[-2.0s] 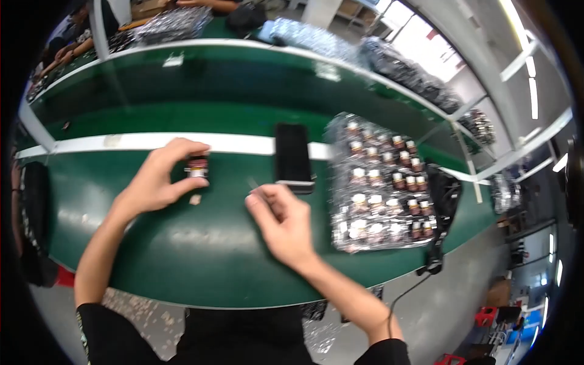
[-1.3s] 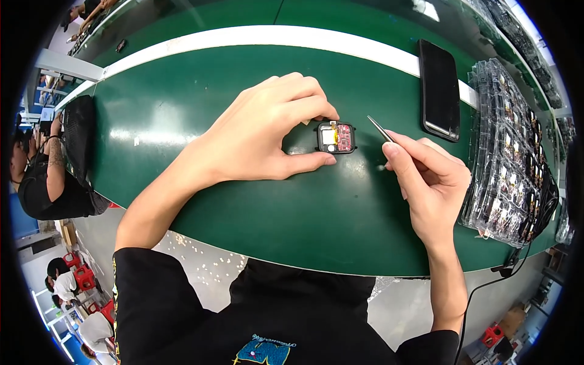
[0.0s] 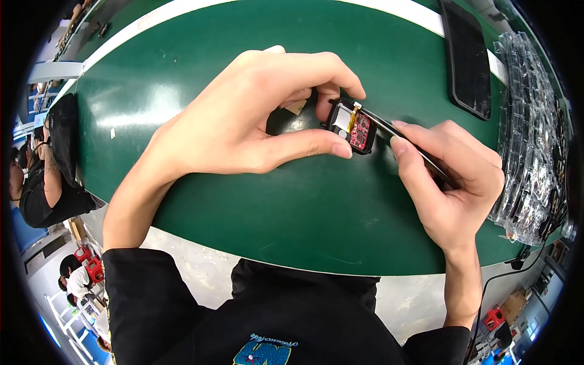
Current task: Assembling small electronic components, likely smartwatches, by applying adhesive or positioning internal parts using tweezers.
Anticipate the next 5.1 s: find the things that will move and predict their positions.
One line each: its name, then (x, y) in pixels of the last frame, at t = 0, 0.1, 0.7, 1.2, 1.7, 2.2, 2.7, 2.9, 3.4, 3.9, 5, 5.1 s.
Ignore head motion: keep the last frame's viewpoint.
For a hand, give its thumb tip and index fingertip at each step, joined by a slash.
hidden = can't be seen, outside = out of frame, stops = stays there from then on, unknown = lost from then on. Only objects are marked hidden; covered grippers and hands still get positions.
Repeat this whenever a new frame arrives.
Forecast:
metal tweezers: (406, 145) (406, 144) (397, 140) (397, 146) (393, 149) (400, 148) (414, 130) (395, 126) (382, 112) (376, 109) (406, 114) (407, 97)
open black smartwatch case: (351, 126) (353, 125) (345, 127) (342, 135) (343, 136) (342, 133) (330, 122) (295, 77) hidden hidden hidden hidden
left hand: (330, 156)/(352, 103) (331, 153)/(349, 102) (315, 152)/(346, 102) (316, 156)/(350, 111) (323, 162)/(349, 116) (315, 159)/(347, 113) (309, 146)/(331, 92) (291, 108)/(296, 52) unknown
right hand: (403, 145)/(400, 128) (403, 144)/(400, 120) (399, 146)/(393, 124) (396, 149)/(389, 133) (391, 151)/(385, 135) (402, 150)/(395, 134) (408, 126)/(406, 111) (393, 128)/(387, 114) (381, 119)/(377, 107) (378, 119)/(373, 104) (399, 116)/(396, 109) (412, 106)/(405, 102)

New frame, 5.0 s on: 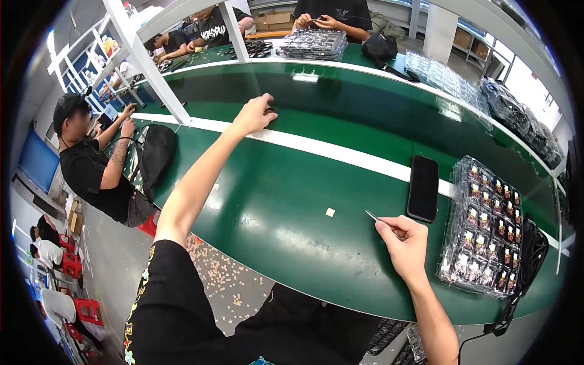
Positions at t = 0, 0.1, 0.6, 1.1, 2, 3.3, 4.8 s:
metal tweezers: (382, 223) (384, 214) (382, 202) (371, 229) (370, 228) (365, 230) (364, 233)
open black smartwatch case: (269, 111) (298, 131) (341, 215) (343, 218) (343, 215) (340, 220) (338, 220)
left hand: (275, 117)/(271, 102) (303, 140)/(307, 117) (333, 235)/(350, 208) (334, 236)/(346, 212) (332, 235)/(343, 207) (326, 238)/(340, 214) (324, 239)/(339, 215)
right hand: (378, 223)/(378, 220) (385, 218)/(383, 217) (385, 208)/(382, 204) (369, 230)/(368, 223) (369, 229)/(366, 217) (364, 233)/(362, 223) (365, 234)/(361, 225)

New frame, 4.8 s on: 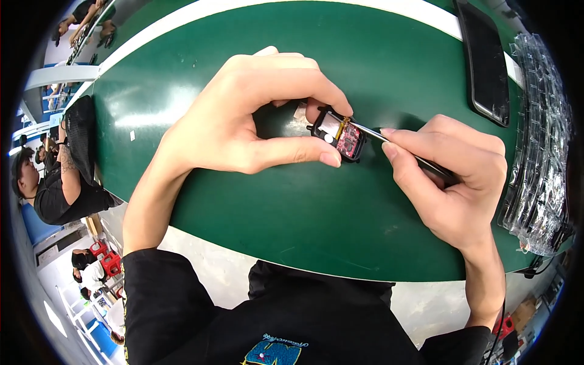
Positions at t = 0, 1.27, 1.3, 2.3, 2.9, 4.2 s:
metal tweezers: (398, 148) (391, 103) (387, 103) (404, 112) (418, 110) (410, 141)
open black smartwatch case: hidden (109, 34) (109, 34) (109, 34) (134, 4) (348, 124)
right hand: (399, 149)/(391, 133) (392, 109)/(383, 95) (390, 110)/(381, 96) (397, 110)/(396, 99) (412, 111)/(413, 99) (409, 140)/(407, 131)

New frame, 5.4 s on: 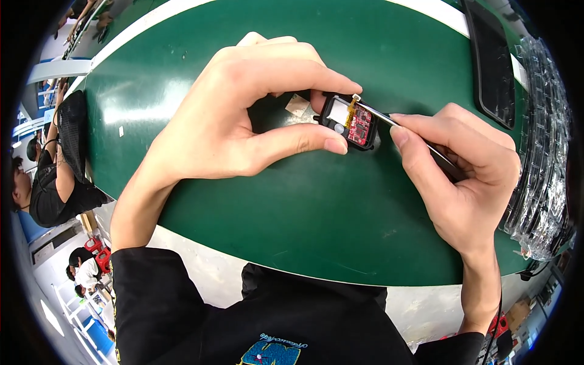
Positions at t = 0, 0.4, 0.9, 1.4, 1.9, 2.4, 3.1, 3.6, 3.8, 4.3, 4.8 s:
metal tweezers: (406, 133) (407, 133) (400, 131) (397, 136) (399, 140) (401, 140) (404, 109) (393, 109) (401, 111) (411, 121) (416, 116)
open black smartwatch case: (349, 121) (350, 118) (349, 119) (340, 126) (339, 129) (334, 128) (364, 57) hidden (564, 210) stops
open black smartwatch case: hidden hidden hidden hidden hidden hidden (118, 9) (118, 9) (118, 9) (118, 9) (133, 10)
left hand: (322, 157)/(347, 91) (325, 154)/(345, 87) (320, 155)/(340, 90) (307, 158)/(339, 98) (307, 158)/(338, 107) (306, 157)/(340, 105) (341, 113)/(355, 15) unknown
right hand: (405, 135)/(398, 120) (408, 139)/(403, 111) (405, 135)/(398, 109) (401, 143)/(393, 122) (398, 145)/(392, 126) (406, 144)/(399, 125) (402, 119)/(395, 103) (393, 116)/(385, 107) (397, 117)/(388, 114) (406, 124)/(405, 107) (404, 114)/(403, 100)

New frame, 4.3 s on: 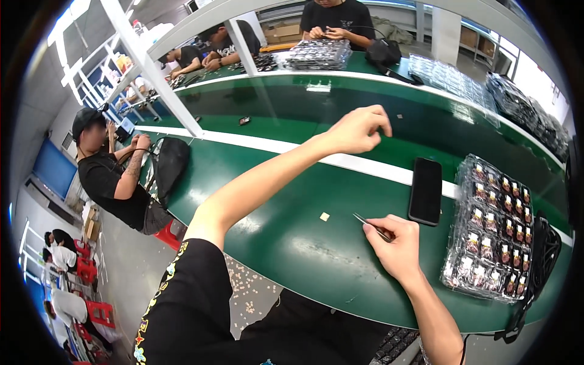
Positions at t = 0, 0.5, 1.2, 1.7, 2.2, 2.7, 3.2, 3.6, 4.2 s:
metal tweezers: (372, 226) (376, 225) (380, 209) (377, 225) (374, 229) (373, 230) stops
open black smartwatch case: (245, 120) (243, 119) (350, 215) (349, 223) (350, 225) (351, 222) (351, 222) (347, 222) (346, 224)
left hand: (374, 136)/(385, 135) (253, 119)/(240, 112) (336, 232)/(361, 188) (337, 237)/(356, 214) (336, 238)/(353, 214) (338, 235)/(351, 211) (338, 235)/(351, 212) (330, 235)/(349, 213) (334, 236)/(349, 217)
right hand: (369, 227)/(371, 220) (370, 224)/(371, 218) (381, 216)/(380, 211) (376, 226)/(376, 221) (373, 230)/(371, 226) (374, 233)/(370, 220) (373, 232)/(371, 219) (372, 231)/(370, 224) (371, 233)/(367, 225)

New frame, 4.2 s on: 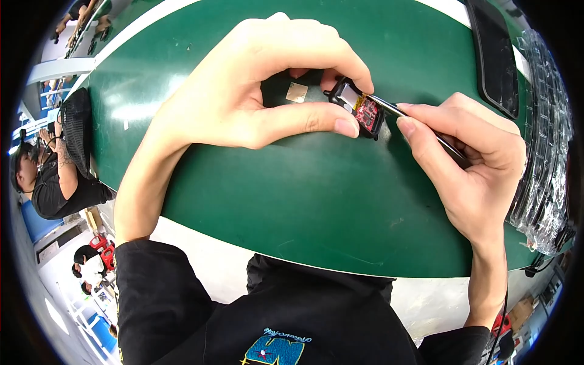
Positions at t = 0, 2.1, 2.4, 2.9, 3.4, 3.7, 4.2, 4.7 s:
metal tweezers: (413, 125) (430, 111) (422, 93) (426, 99) (430, 75) (436, 59) (435, 71) (427, 97)
open black smartwatch case: (358, 109) (555, 237) (555, 240) (555, 240) (555, 240) (555, 240) hidden hidden
open black smartwatch case: hidden (109, 20) (109, 20) (119, 17) outside (383, 78) (367, 66) (378, 107)
left hand: (334, 138)/(360, 88) (548, 232)/(560, 230) unknown
right hand: (413, 125)/(405, 108) (414, 84)/(414, 44) (419, 97)/(413, 82) (416, 98)/(415, 84) (435, 86)/(431, 77) (444, 77)/(437, 67) (445, 88)/(440, 77) (437, 110)/(432, 100)

